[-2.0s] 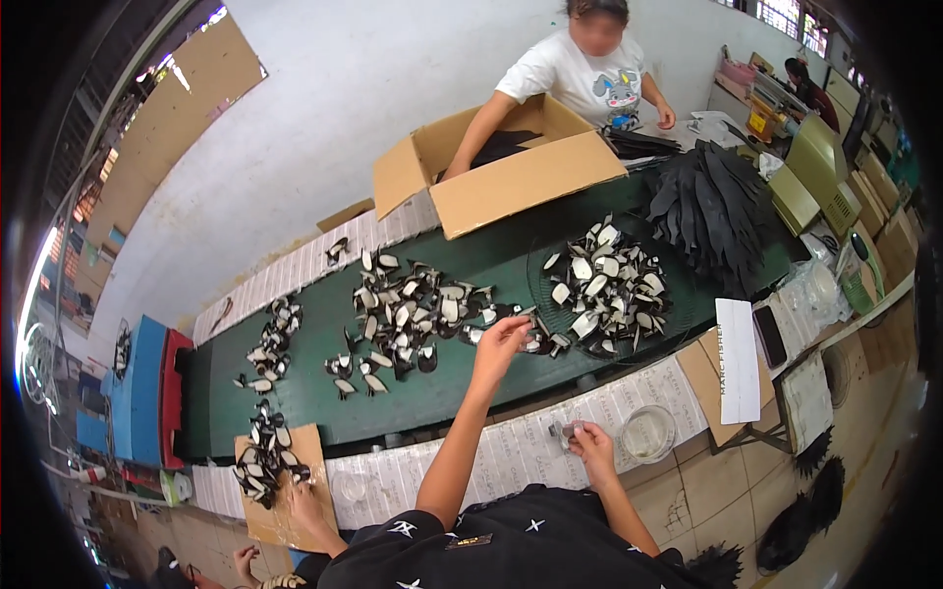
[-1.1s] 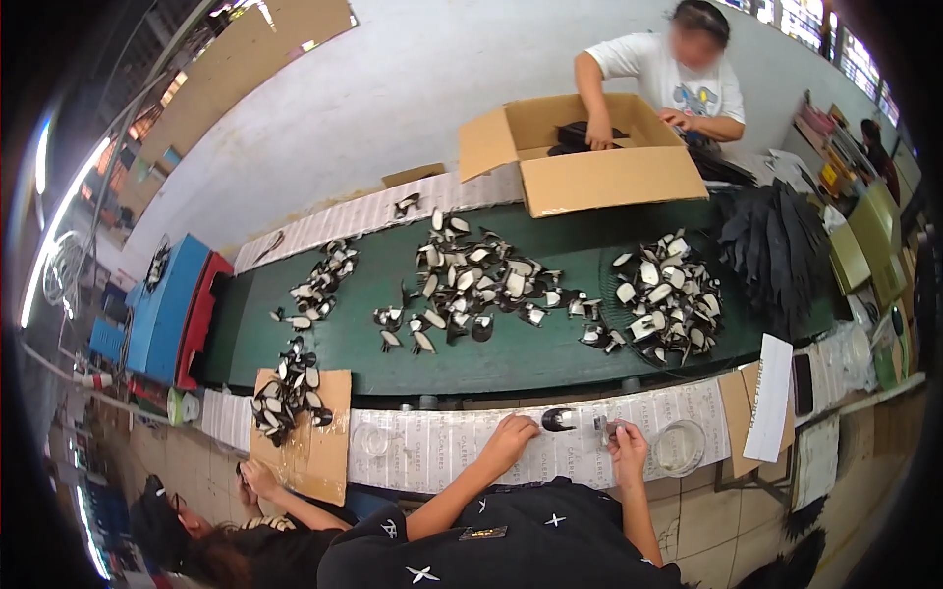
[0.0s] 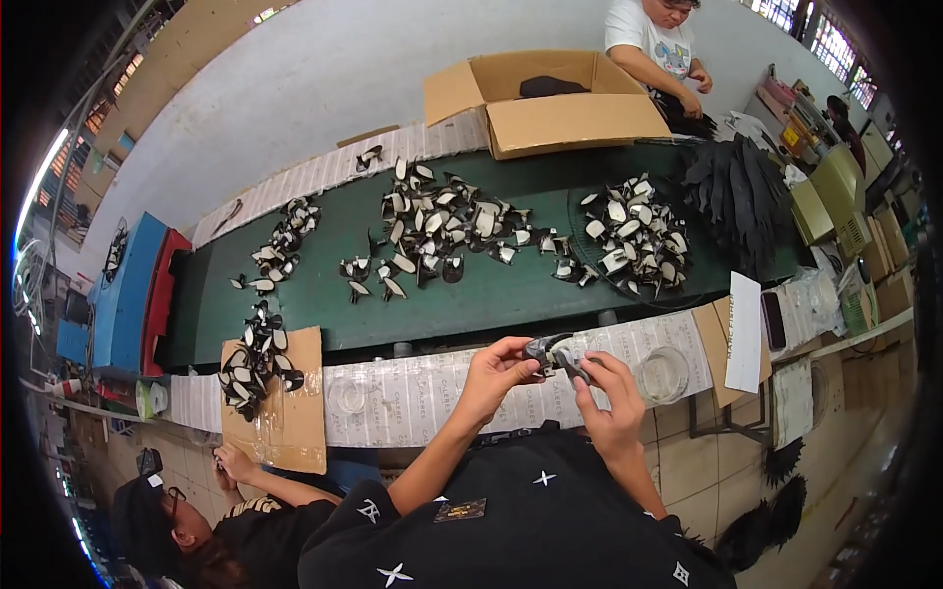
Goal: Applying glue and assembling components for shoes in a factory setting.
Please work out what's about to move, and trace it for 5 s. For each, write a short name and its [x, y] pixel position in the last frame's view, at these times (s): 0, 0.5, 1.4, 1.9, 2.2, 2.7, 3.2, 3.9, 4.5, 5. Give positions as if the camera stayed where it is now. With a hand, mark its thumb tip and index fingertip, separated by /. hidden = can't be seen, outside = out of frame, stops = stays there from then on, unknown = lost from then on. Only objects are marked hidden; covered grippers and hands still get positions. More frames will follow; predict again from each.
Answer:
small gray hand tool: [572, 365] [570, 365] [569, 348] [578, 357] [568, 361] [589, 350] [573, 360] [618, 361] [619, 345] [575, 373]
black and white shoe heel: [544, 355] [541, 352] [541, 354] [545, 351] [542, 350] [547, 352] [545, 354] [568, 342] [573, 335] [547, 317]
left hand: [535, 362]/[537, 343] [531, 361]/[532, 343] [536, 362]/[535, 346] [530, 357]/[532, 347] [531, 355]/[533, 346] [528, 353]/[531, 348] [536, 358]/[536, 348] [553, 349]/[554, 333] [561, 334]/[561, 323] [556, 291]/[568, 290]
right hand: [582, 382]/[590, 362] [590, 366]/[586, 350] [579, 361]/[584, 341] [591, 363]/[597, 343] [578, 368]/[583, 348] [601, 359]/[608, 340] [586, 362]/[587, 344] [642, 361]/[643, 345] [634, 347]/[631, 334] [590, 368]/[582, 360]

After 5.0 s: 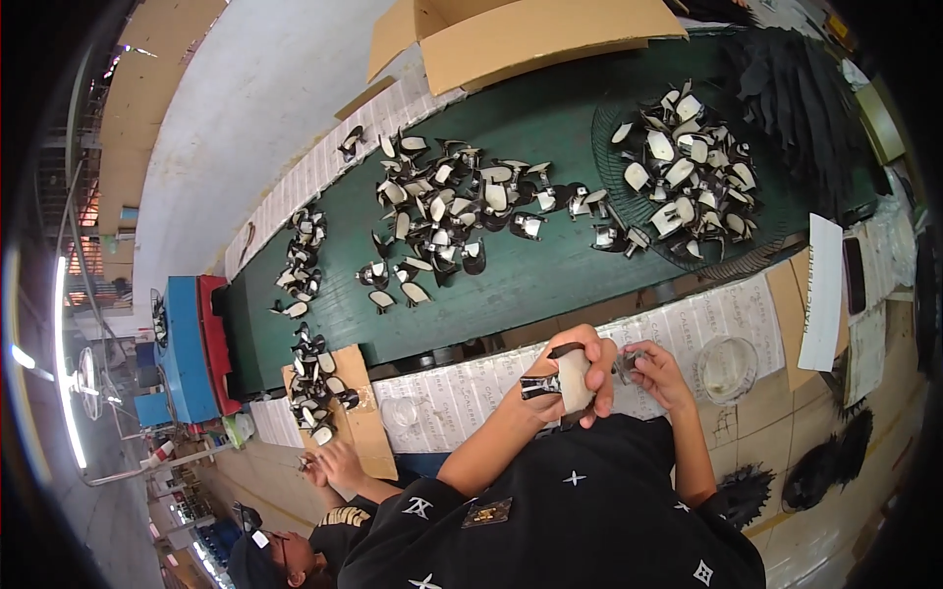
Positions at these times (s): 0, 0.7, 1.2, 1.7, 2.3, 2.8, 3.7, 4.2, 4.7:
small gray hand tool: [626, 364] [624, 356] [619, 350] [606, 386] [597, 397] [609, 386] [651, 394] [688, 391] [683, 386]
black and white shoe heel: [526, 225] [520, 225] [536, 281] [570, 340] [577, 367] [581, 361] [585, 403] [567, 564] [567, 562]
left hand: [567, 360]/[587, 345] [521, 229]/[506, 212] [527, 290]/[522, 274] [552, 351]/[557, 329] [566, 379]/[570, 350] [569, 375]/[571, 346] [563, 418]/[571, 383] [528, 570]/[568, 541] [534, 571]/[573, 548]
right hand: [643, 356]/[634, 345] [638, 357]/[629, 345] [638, 350]/[631, 335] [622, 392]/[620, 373] [611, 401]/[608, 380] [625, 389]/[622, 368] [674, 400]/[674, 379] [712, 398]/[712, 374] [709, 393]/[707, 368]

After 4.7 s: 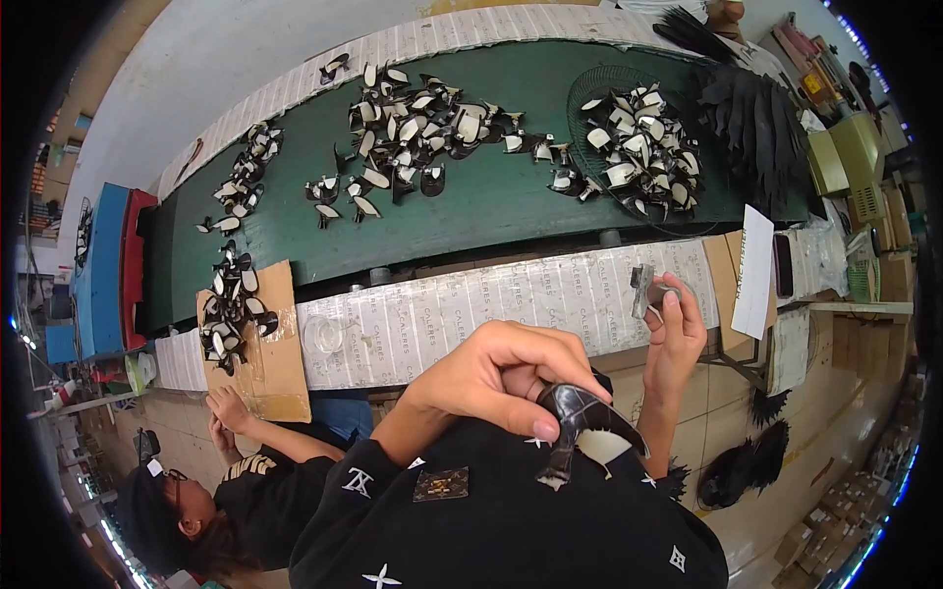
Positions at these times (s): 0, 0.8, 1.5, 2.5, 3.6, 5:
small gray hand tool: [647, 292] [639, 314] [613, 301] [588, 295] [650, 284] [607, 288]
black and white shoe heel: [586, 428] [569, 283] [566, 283] [558, 282] hidden hidden
black and white shoe heel: [564, 180] [564, 180] [564, 180] [564, 180] [560, 182] [504, 253]
left hand: [550, 442]/[598, 395] [549, 282]/[559, 269] [545, 280]/[553, 269] [545, 280]/[551, 269] [573, 190]/[565, 175] [514, 280]/[513, 260]
right hand: [673, 295]/[668, 276] [665, 316]/[660, 294] [625, 309]/[633, 286] [600, 305]/[604, 281] [673, 286]/[667, 273] [628, 285]/[621, 274]

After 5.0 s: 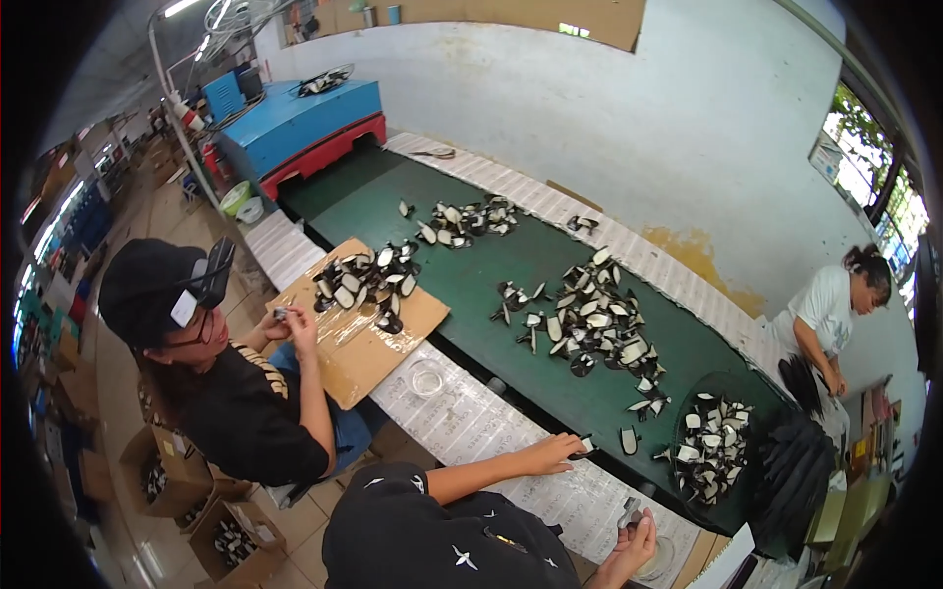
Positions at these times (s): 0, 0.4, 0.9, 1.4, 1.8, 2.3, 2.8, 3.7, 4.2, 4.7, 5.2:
small gray hand tool: [631, 514] [630, 499] [628, 499] [622, 481] [618, 477] [616, 484] [621, 479] [629, 492] [623, 487] [627, 491] [627, 497]
black and white shoe heel: [581, 446] [584, 450] [600, 456] [608, 454] [610, 457] [611, 460] [612, 461] [614, 462] stops
left hand: [572, 467]/[585, 455] [586, 459]/[592, 446] [586, 459]/[590, 441] [590, 453]/[599, 450] [592, 457]/[600, 454] [594, 459]/[601, 456] [595, 464]/[604, 458] [591, 456]/[598, 455] [596, 460]/[602, 461] stops
right hand: [646, 519]/[644, 512] [644, 505]/[642, 498] [643, 505]/[645, 493] [627, 491]/[637, 477] [620, 488]/[631, 473] [629, 492]/[630, 479] [625, 490]/[635, 476] [636, 501]/[647, 488] [627, 498]/[637, 484] [631, 503]/[644, 491] [638, 507]/[642, 497]

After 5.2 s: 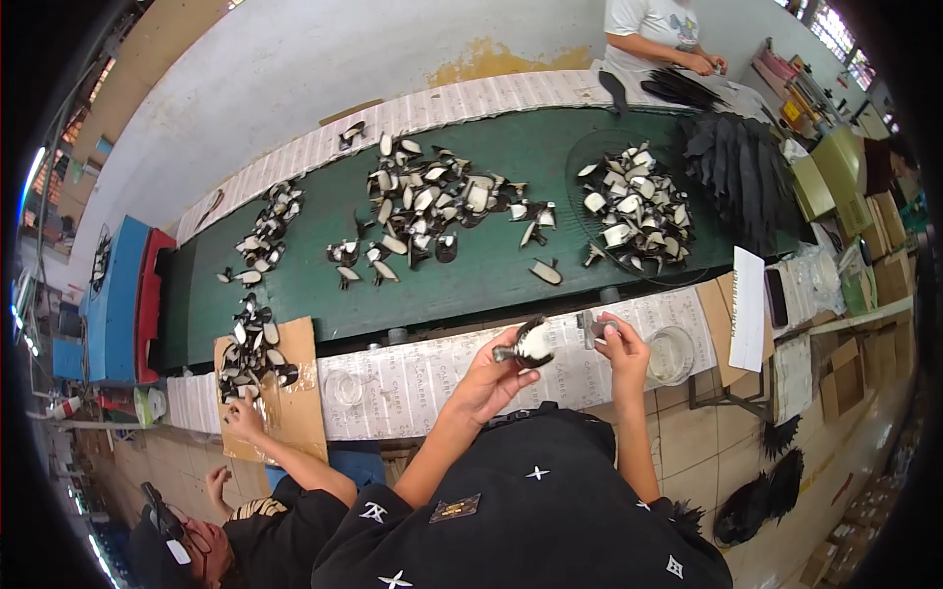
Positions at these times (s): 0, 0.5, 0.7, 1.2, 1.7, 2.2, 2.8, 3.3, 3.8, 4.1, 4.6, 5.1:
small gray hand tool: [591, 328] [592, 338] [604, 334] [600, 315] [640, 335] [674, 364] [629, 347] [613, 340] [610, 344] [595, 345] [568, 343] [581, 345]
black and white shoe heel: [528, 345] [510, 342] [559, 313] [573, 311] [590, 281] hidden hidden hidden hidden hidden hidden hidden
black and white shoe heel: [547, 271] [547, 271] [547, 271] [547, 271] [547, 271] [551, 270] [547, 345] [560, 337] [551, 338] [528, 327] [543, 334] [548, 332]
left hand: [515, 349]/[526, 334] [516, 343]/[533, 330] [548, 321]/[557, 303] [561, 313]/[570, 301] [574, 281]/[584, 277] [556, 277]/[553, 260] [540, 363]/[543, 339] [556, 347]/[557, 334] [540, 344]/[541, 327] [517, 333]/[524, 328] [534, 339]/[540, 332] [537, 338]/[542, 332]
right hand: [609, 330]/[606, 316] [610, 338]/[604, 327] [620, 341]/[614, 328] [601, 346]/[604, 323] [659, 344]/[657, 323] [693, 373]/[694, 355] [651, 353]/[648, 337] [634, 344]/[630, 329] [627, 351]/[626, 336] [609, 351]/[609, 335] [575, 362]/[579, 342] [598, 347]/[591, 330]

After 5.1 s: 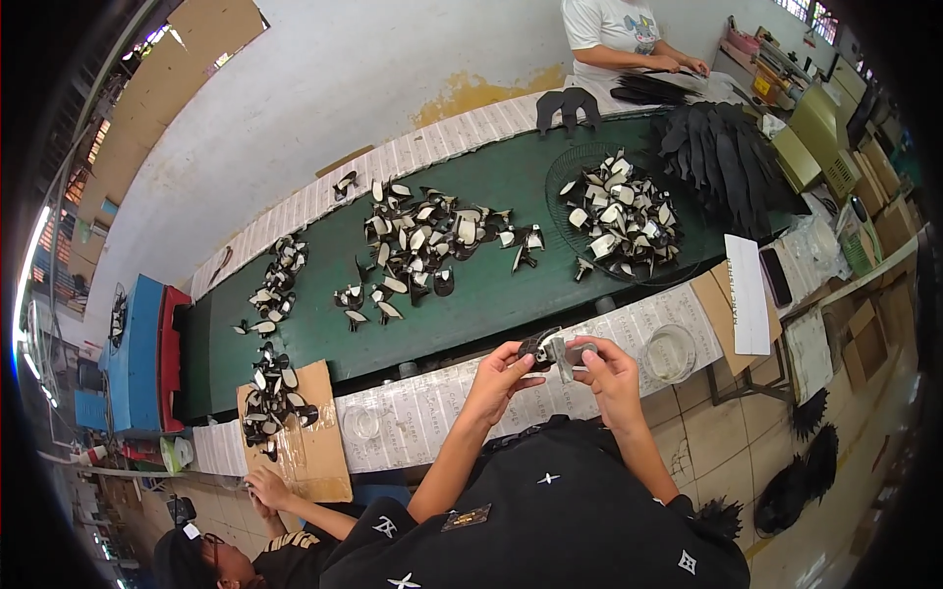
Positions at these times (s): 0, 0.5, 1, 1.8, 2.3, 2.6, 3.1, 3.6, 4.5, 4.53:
small gray hand tool: [569, 356] [559, 354] [568, 348] [584, 341] [574, 352] [565, 358] [579, 348] stops
black and white shoe heel: [539, 349] [538, 351] [546, 353] [544, 352] [546, 352] [541, 354] [542, 353] [542, 353] [552, 323] [554, 313]
right hand: [586, 355]/[577, 340] [571, 363]/[567, 344] [577, 361]/[577, 340] [596, 350]/[597, 331] [587, 357]/[585, 340] [575, 363]/[574, 345] [589, 356]/[589, 338] [600, 351]/[600, 332] [602, 346]/[596, 338] [600, 346]/[595, 338]

